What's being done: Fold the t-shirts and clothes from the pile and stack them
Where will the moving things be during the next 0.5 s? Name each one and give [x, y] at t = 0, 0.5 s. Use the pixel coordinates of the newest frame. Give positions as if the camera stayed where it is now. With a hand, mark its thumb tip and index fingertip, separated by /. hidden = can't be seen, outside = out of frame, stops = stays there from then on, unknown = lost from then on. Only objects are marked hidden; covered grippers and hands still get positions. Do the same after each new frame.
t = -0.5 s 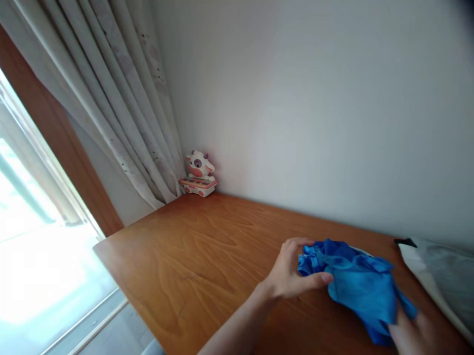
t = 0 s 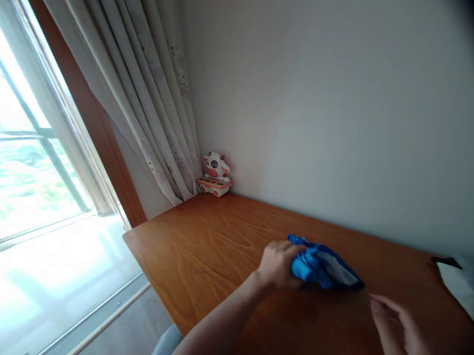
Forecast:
blue t-shirt: [320, 264] [228, 204]
left hand: [309, 279]/[307, 249] [231, 207]/[210, 193]

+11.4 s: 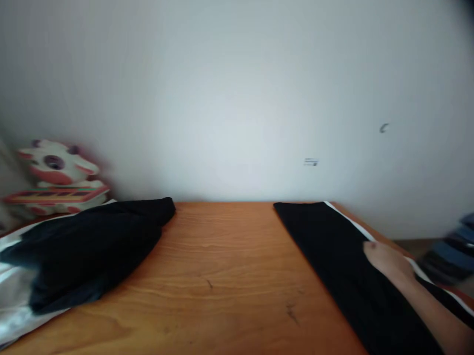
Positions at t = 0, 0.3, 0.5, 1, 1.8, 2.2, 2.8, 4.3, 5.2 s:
black garment with white stripe: [355, 271] [366, 284] [329, 222] [264, 270] [143, 240] [98, 228] [110, 252] stops
black t-shirt: hidden outside outside outside [396, 300] [377, 281] [242, 284] [108, 233] [108, 233]
right hand: [359, 229]/[357, 233] [328, 200]/[321, 208] [294, 178]/[290, 194] [298, 192]/[287, 205] [366, 260]/[362, 270] [358, 234]/[350, 244] [289, 187]/[281, 196] outside outside

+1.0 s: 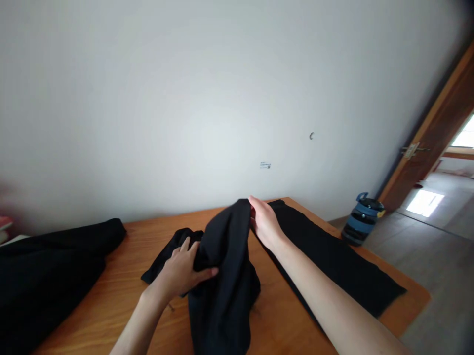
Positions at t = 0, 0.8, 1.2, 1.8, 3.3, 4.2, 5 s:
black garment with white stripe: [222, 276] [67, 284] outside [3, 318] stops
black t-shirt: [341, 264] [325, 269] [307, 258] [157, 304] outside stops
right hand: [247, 195]/[241, 208] [307, 243]/[306, 251] [298, 222]/[295, 232] [231, 194]/[229, 202] outside outside outside

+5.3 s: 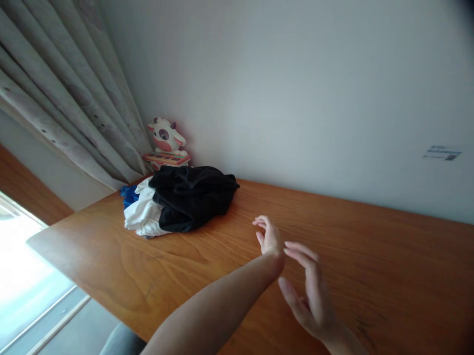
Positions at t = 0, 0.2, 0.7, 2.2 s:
left hand: [266, 218]/[276, 227] [293, 240]/[291, 239] [281, 237]/[278, 238] [266, 237]/[251, 238]
right hand: [281, 281]/[286, 251] [297, 239]/[300, 229] [299, 240]/[302, 240] [311, 252]/[328, 265]

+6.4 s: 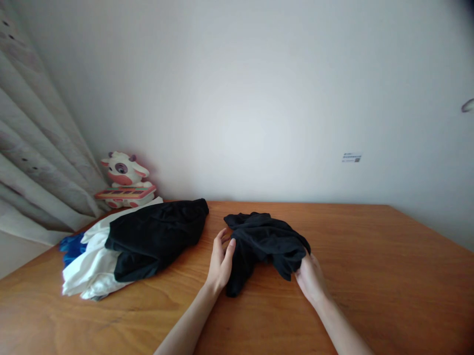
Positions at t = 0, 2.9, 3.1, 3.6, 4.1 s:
black t-shirt: [265, 245] [272, 259] [276, 257] [264, 278] [260, 275]
left hand: [230, 239]/[226, 231] [236, 247]/[237, 242] [243, 261]/[240, 238] [243, 258]/[243, 243] [235, 249]/[236, 241]
right hand: [296, 240]/[286, 242] [294, 250]/[302, 245] [297, 252]/[306, 251] [284, 264]/[285, 263] [289, 256]/[280, 250]

